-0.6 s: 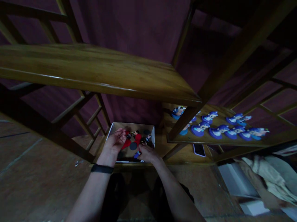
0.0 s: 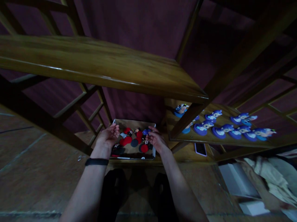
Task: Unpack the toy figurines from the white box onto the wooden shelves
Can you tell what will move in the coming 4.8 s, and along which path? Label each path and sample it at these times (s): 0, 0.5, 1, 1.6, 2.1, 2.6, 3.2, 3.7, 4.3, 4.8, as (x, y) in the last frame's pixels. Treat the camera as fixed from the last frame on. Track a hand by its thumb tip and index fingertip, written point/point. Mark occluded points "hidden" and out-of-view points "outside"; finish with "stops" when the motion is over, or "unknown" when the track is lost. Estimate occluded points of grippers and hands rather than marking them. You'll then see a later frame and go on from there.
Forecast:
purple and white figurine: (145, 132) (142, 133) (129, 129) (152, 132) (150, 131) (150, 129) (150, 130) (148, 132) (148, 134) (144, 131)
round red figurine base: (144, 148) (144, 148) (144, 148) hidden hidden (144, 132) (145, 133) (142, 135) (143, 138) (143, 135)
left hand: (116, 129)/(116, 125) (146, 137)/(146, 133) (135, 130)/(133, 130) (145, 149)/(147, 145) (147, 147)/(147, 145) (143, 134)/(142, 131) (144, 133)/(143, 133) (145, 133)/(143, 135) (143, 135)/(142, 135) (142, 133)/(142, 131)
right hand: (149, 133)/(149, 128) (146, 132)/(144, 135) (148, 131)/(147, 130) (151, 130)/(152, 130) (151, 132)/(151, 130) (150, 130)/(151, 128) (149, 132)/(151, 129) (147, 133)/(149, 130) stops

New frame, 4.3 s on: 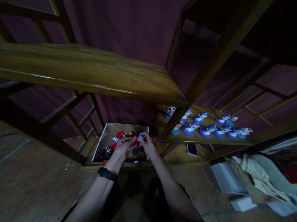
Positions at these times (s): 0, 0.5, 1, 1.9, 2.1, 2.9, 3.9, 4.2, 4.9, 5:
round red figurine base: (136, 141) (137, 139) (138, 140) (138, 140) (138, 140) (135, 134) (138, 137) stops

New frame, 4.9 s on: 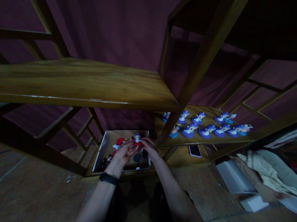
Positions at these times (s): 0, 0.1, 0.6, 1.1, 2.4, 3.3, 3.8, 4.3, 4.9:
purple and white figurine: (137, 138) (138, 138) (138, 138) (138, 140) (138, 140) (135, 145) (140, 169) (155, 181) (157, 178)
round red figurine base: (137, 144) (138, 144) (138, 144) (138, 146) (137, 146) (133, 151) (139, 179) (155, 190) (156, 187)
left hand: (135, 143)/(134, 141) (135, 143)/(134, 141) (136, 144)/(136, 140) (138, 145)/(136, 142) (136, 144)/(135, 141) (131, 148)/(132, 147) (137, 176)/(137, 171) (154, 186)/(152, 180) (156, 185)/(155, 181)
right hand: (142, 140)/(140, 140) (141, 140)/(140, 141) (140, 141)/(140, 140) (140, 142)/(141, 141) (139, 142)/(139, 138) (136, 146)/(135, 142) (141, 174)/(139, 167) (159, 188)/(155, 177) (157, 182)/(155, 173)

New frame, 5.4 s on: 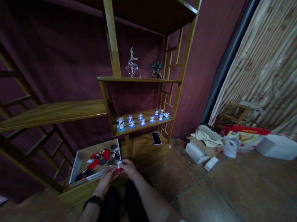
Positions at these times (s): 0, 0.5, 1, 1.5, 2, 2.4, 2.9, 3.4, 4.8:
round red figurine base: (119, 170) (119, 171) (120, 171) (120, 172) (120, 171) (120, 169) (115, 166) (115, 166) (122, 168)

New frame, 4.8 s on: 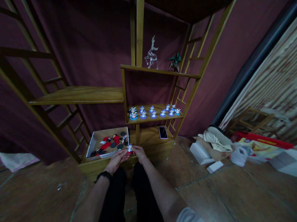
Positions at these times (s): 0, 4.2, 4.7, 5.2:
purple and white figurine: (129, 148) (160, 109) stops
round red figurine base: (130, 153) (159, 112) stops
right hand: (131, 147)/(130, 149) (173, 105)/(170, 104) (174, 109)/(172, 107) (175, 105)/(172, 103)

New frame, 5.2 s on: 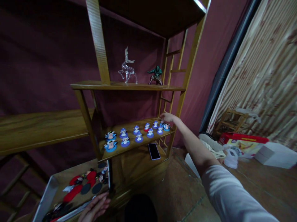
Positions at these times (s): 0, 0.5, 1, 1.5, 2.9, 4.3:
right hand: (163, 121)/(160, 119) (126, 183)/(122, 182) (76, 199)/(68, 203) (58, 217)/(54, 221) (96, 180)/(93, 181) (77, 201)/(76, 195)

